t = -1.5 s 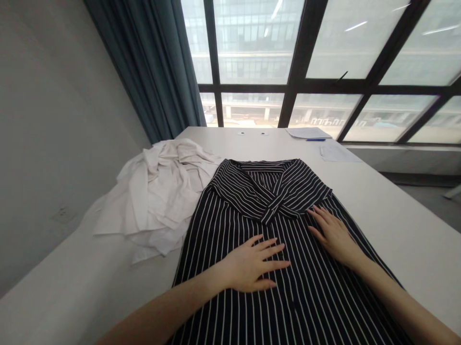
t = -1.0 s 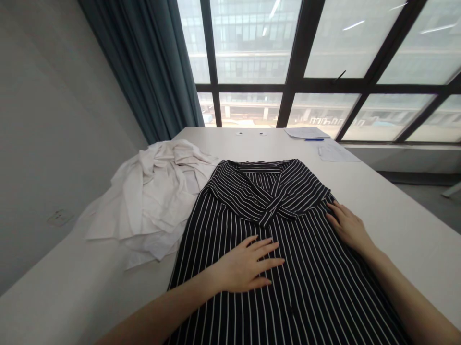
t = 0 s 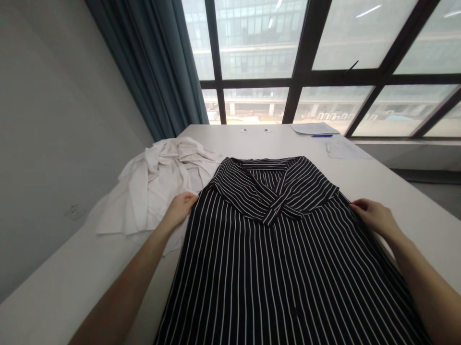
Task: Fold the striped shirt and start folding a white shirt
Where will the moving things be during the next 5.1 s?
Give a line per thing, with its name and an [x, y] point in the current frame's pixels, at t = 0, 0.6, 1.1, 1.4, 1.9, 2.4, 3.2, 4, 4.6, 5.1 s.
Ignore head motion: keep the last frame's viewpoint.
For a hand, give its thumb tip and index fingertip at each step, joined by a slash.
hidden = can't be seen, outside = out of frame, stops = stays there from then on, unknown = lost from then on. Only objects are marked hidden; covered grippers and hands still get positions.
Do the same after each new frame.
left hand: [201, 196]/[198, 202] [202, 195]/[201, 200] [198, 195]/[200, 193] [201, 196]/[207, 193] [199, 198]/[209, 193] [214, 204]/[220, 198] [223, 217]/[227, 206] [226, 224]/[234, 222] [222, 222]/[231, 215] [221, 220]/[231, 215]
right hand: [351, 206]/[351, 208] [348, 204]/[348, 202] [349, 203]/[348, 198] [351, 205]/[345, 202] [351, 205]/[341, 203] [343, 205]/[336, 200] [351, 218]/[345, 211] [263, 269]/[247, 258] outside/[225, 322] outside/[196, 331]

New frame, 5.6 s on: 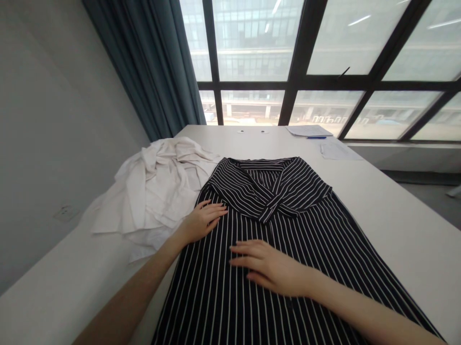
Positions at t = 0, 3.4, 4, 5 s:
black shirt with white stripes: [273, 249] [285, 263] [268, 224] [269, 221]
left hand: [218, 218]/[228, 214] [202, 204]/[198, 209] [207, 158]/[205, 156] [200, 218]/[205, 213]

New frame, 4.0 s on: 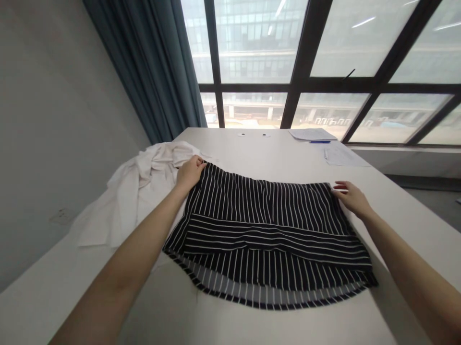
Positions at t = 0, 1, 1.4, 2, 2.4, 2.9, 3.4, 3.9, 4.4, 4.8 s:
left hand: [205, 164]/[203, 162] [194, 231]/[200, 225] [182, 225]/[185, 218] [186, 236]/[187, 233] [244, 259]/[250, 250] [241, 269]/[248, 264] [188, 228]/[183, 227] [184, 226]/[181, 229] [190, 218]/[185, 220] [186, 222]/[186, 224]
right hand: [332, 190]/[334, 186] [360, 248]/[354, 237] [373, 247]/[366, 240] [354, 254]/[349, 241] [286, 268]/[274, 253] [288, 279]/[276, 270] [310, 256]/[300, 248] [304, 265]/[296, 240] [335, 241]/[331, 224] [348, 241]/[348, 227]

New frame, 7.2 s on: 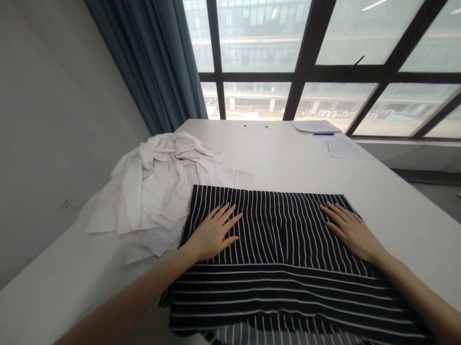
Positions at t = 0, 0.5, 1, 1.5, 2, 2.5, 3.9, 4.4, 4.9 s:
left hand: [238, 237]/[242, 215] [265, 214]/[261, 197] [262, 212]/[263, 196] [261, 215]/[266, 203] [262, 217]/[271, 216] [257, 213]/[264, 217] [258, 215]/[268, 219] stops
right hand: [327, 224]/[320, 208] [289, 212]/[282, 199] [301, 201]/[297, 192] [288, 211]/[279, 201] [291, 219]/[279, 219] [287, 221]/[268, 217] [289, 214]/[275, 208] stops

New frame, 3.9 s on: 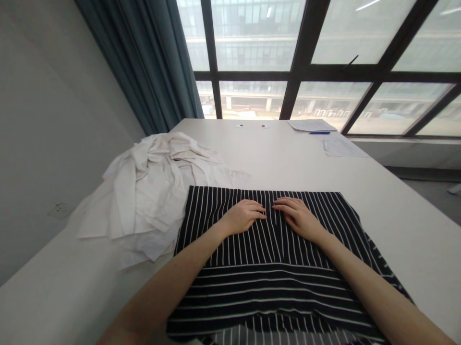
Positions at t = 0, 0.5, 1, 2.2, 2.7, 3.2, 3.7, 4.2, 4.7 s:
left hand: [256, 215]/[266, 219] [255, 215]/[268, 214] [256, 217]/[269, 217] [237, 210]/[238, 193] [227, 254]/[232, 228] [226, 304]/[254, 289] [202, 300]/[228, 288] [198, 321]/[236, 295] [252, 298]/[263, 287]
right hand: [286, 213]/[272, 208] [287, 213]/[272, 207] [285, 211]/[273, 206] [308, 209]/[304, 196] [310, 237]/[304, 215] [305, 315]/[286, 274] [369, 299]/[331, 278] [365, 326]/[336, 286] [305, 298]/[280, 284]

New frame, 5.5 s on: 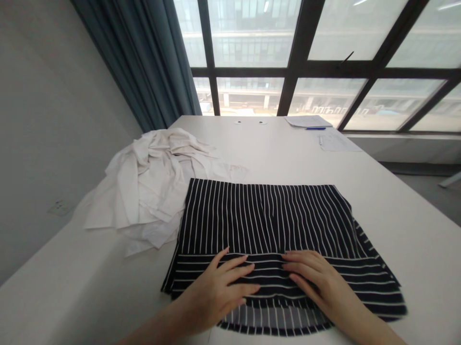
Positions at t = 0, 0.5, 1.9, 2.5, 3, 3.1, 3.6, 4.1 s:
left hand: [239, 296]/[260, 290] [203, 249]/[209, 240] [210, 253]/[217, 250] [243, 307]/[267, 288] [266, 285]/[275, 277] [276, 288]/[288, 281] [288, 318]/[304, 292] [289, 315]/[304, 292]
right hand: [292, 278]/[279, 270] [280, 284]/[262, 262] [282, 280]/[267, 260] [301, 267]/[293, 241] [356, 225]/[352, 212] [351, 214]/[350, 202] [349, 197]/[350, 195] [342, 200]/[345, 194]

